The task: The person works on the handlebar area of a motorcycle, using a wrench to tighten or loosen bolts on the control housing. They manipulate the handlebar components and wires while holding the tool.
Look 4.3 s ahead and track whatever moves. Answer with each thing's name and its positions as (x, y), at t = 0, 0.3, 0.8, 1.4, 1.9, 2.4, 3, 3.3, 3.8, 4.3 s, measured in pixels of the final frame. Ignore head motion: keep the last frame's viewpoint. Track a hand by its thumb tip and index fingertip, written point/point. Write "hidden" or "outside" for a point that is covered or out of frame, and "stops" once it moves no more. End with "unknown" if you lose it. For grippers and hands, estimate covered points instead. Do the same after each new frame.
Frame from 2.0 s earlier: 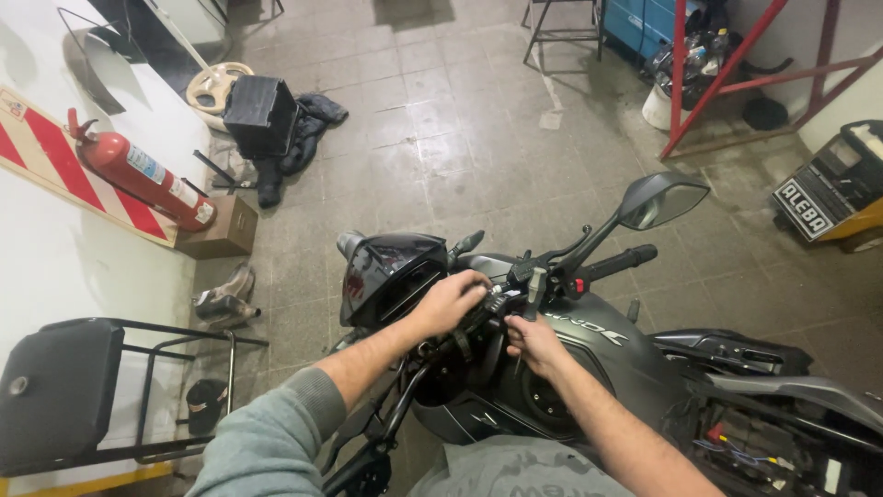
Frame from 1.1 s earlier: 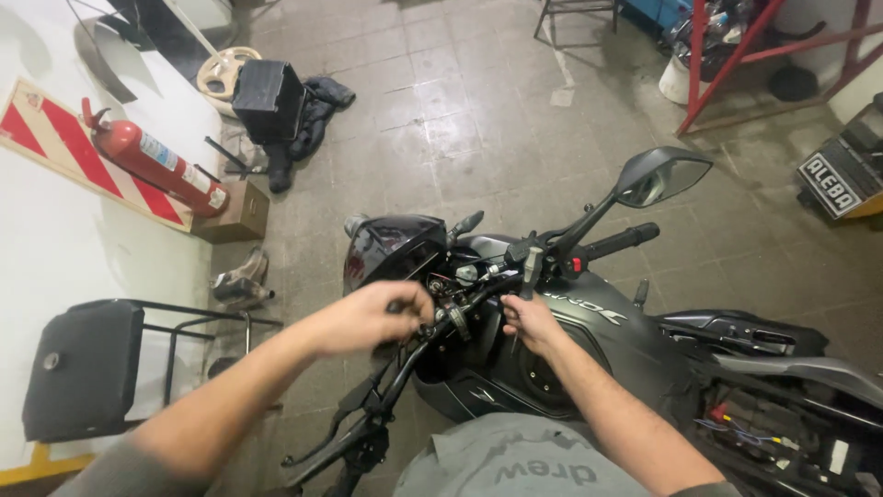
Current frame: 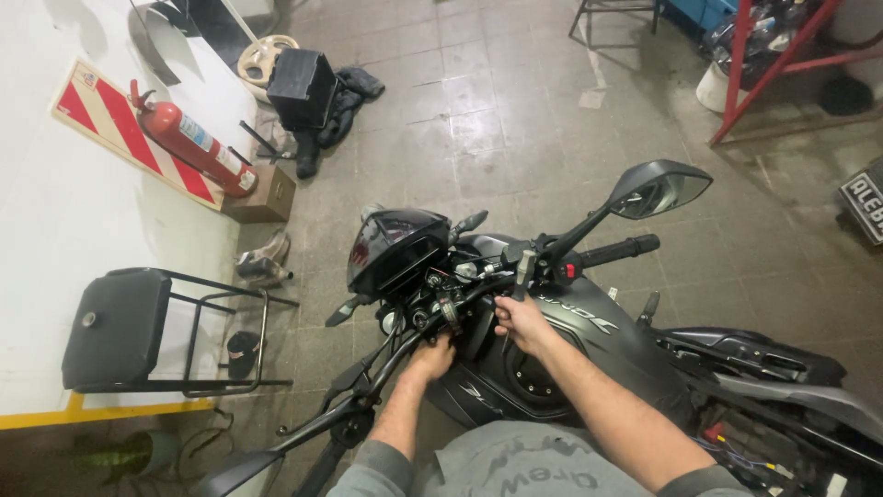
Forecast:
left hand: (452, 347)/(447, 328) (452, 337)/(442, 332) (448, 324)/(443, 321) (451, 325)/(446, 313) (452, 324)/(443, 312) (454, 330)/(444, 320) (449, 335)/(447, 330) (447, 340)/(447, 330) (445, 341)/(437, 341) (379, 401)/(369, 393)

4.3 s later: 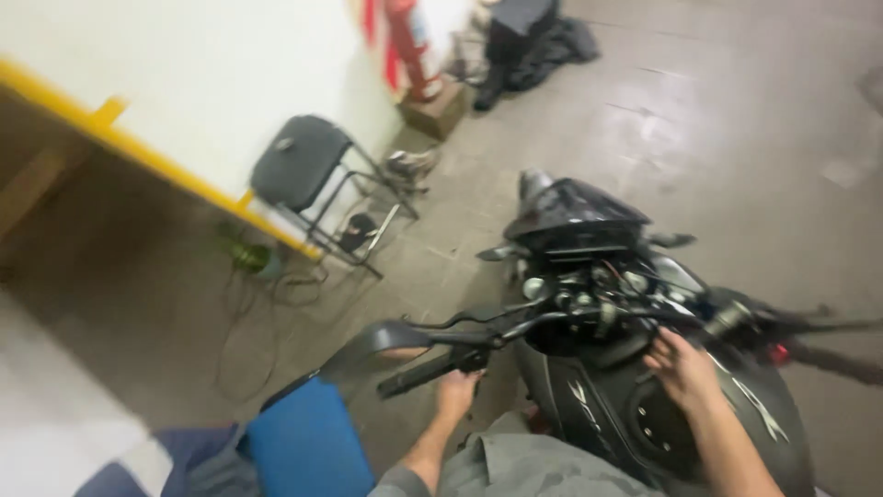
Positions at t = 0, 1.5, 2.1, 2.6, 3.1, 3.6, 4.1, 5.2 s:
small hammer with dark handle: (706, 335) hidden hidden hidden (779, 336) (782, 338) (782, 345) (757, 345)
small black plastic part: hidden (190, 179) (207, 173) (207, 173) hidden hidden hidden hidden
left hand: (479, 372)/(472, 359) (262, 206)/(256, 209) (228, 195)/(230, 197) (229, 200)/(248, 195) (284, 135)/(307, 151) (648, 280)/(652, 269) (772, 316)/(756, 302) (714, 294)/(701, 293)

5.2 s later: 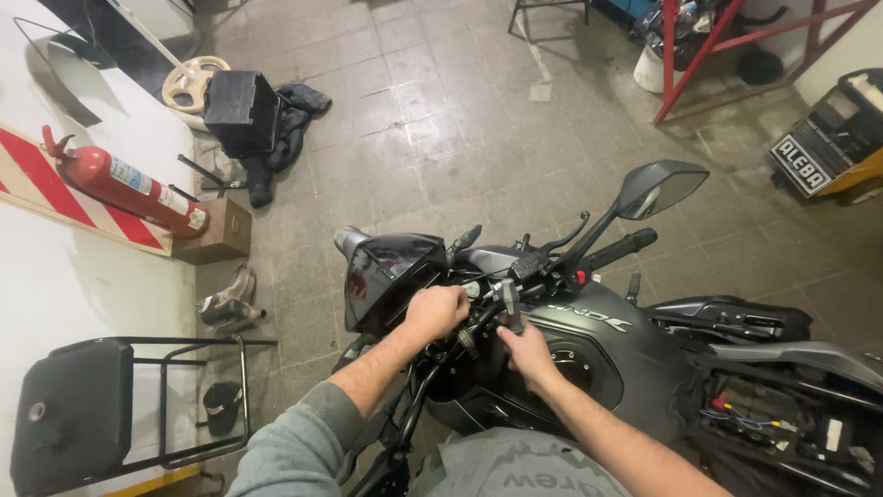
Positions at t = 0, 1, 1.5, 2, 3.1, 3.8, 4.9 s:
small hammer with dark handle: (515, 320) (597, 310) (531, 255) (533, 205) (591, 245) (576, 327) (561, 318)
black cable with small connector: hidden (486, 252) (496, 253) (502, 224) (512, 243) hidden hidden
left hand: (465, 303)/(459, 305) (476, 251)/(480, 248) (492, 242)/(500, 239) (493, 246)/(495, 236) (501, 242)/(498, 236) (507, 272)/(505, 269) (513, 279)/(513, 289)
right hand: (499, 328)/(498, 325) (571, 316)/(563, 299) (508, 272)/(522, 235) (517, 217)/(536, 210) (565, 251)/(568, 248) (555, 333)/(546, 323) (536, 314)/(538, 317)

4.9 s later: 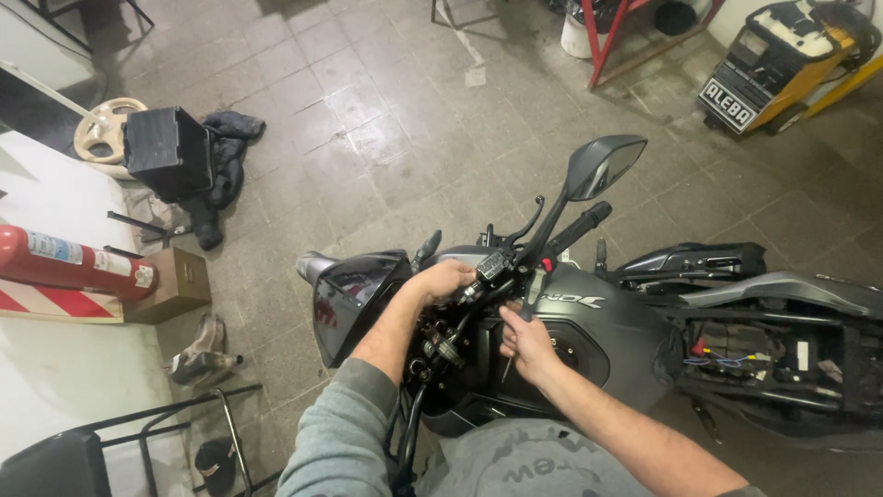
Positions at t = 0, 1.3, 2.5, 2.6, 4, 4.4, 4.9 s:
small hammer with dark handle: (528, 309) (536, 307) (536, 306) (535, 307) (556, 314) (568, 312) (552, 305)
left hand: (476, 279)/(479, 289) (449, 302)/(445, 289) (457, 279)/(460, 267) (454, 274)/(458, 260) (492, 300)/(497, 300) stops
right hand: (503, 311)/(506, 313) (519, 297)/(522, 316) (516, 297)/(518, 313) (516, 297)/(517, 312) (536, 321)/(527, 312) (554, 319)/(537, 307) (551, 325)/(531, 304)

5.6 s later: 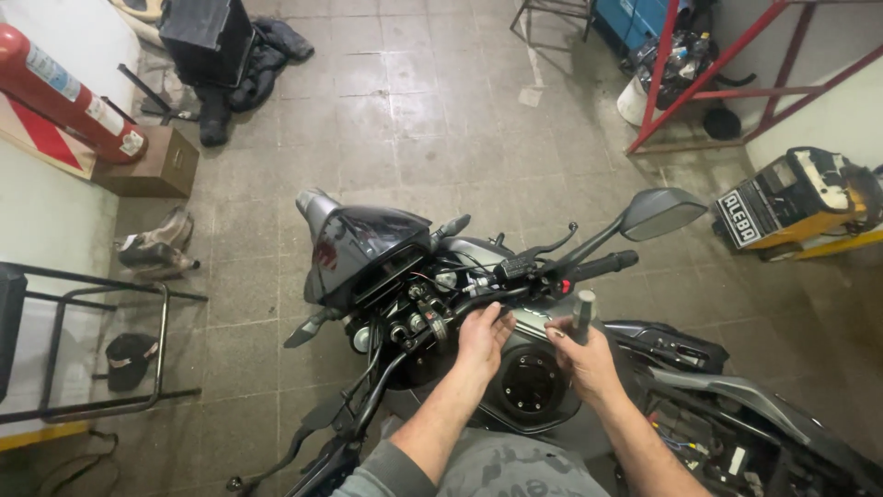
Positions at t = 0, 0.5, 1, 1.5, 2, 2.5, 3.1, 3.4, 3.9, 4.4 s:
small hammer with dark handle: (579, 331) (565, 330) (565, 332) (549, 322) (535, 303) (526, 307) (520, 302) (516, 300) (527, 303) (527, 307)
black cable with small connector: (544, 327) (527, 333) (537, 339) (529, 333) (508, 321) hidden hidden hidden hidden hidden
left hand: (494, 304)/(498, 303) (492, 308)/(493, 298) (486, 309)/(487, 303) (484, 308)/(485, 303) (487, 320)/(486, 309) (471, 293)/(466, 298) (476, 303)/(476, 301) (478, 307)/(483, 300) (489, 315)/(477, 284) (493, 306)/(477, 285)
right hand: (551, 333)/(551, 328) (539, 333)/(534, 325) (540, 338)/(531, 330) (531, 336)/(524, 328) (519, 313)/(514, 308) (513, 322)/(507, 317) (500, 312)/(495, 308) (499, 309)/(494, 305) (507, 310)/(505, 307) (507, 312)/(504, 309)

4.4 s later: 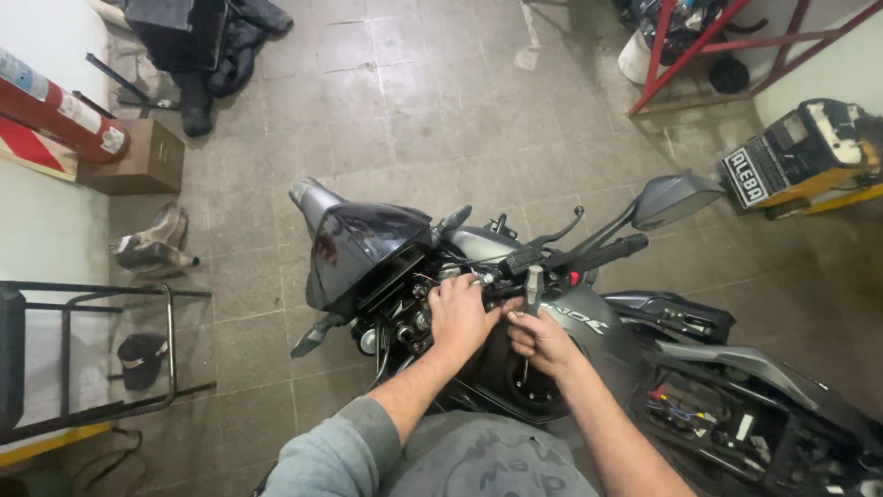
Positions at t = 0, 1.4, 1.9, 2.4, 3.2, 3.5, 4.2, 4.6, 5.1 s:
black cable with small connector: hidden (475, 279) hidden hidden hidden hidden (488, 289) (488, 288) (500, 292)
left hand: (497, 309)/(480, 286) (471, 292)/(469, 278) (479, 294)/(489, 283) (477, 303)/(496, 287) (485, 292)/(485, 287) stops
right hand: (512, 315)/(509, 311) (512, 321)/(512, 306) (513, 319)/(516, 306) (514, 319)/(515, 308) (500, 310)/(510, 307) (494, 304)/(505, 300) (496, 296)/(504, 298) (493, 295)/(500, 297) (504, 300)/(509, 300)

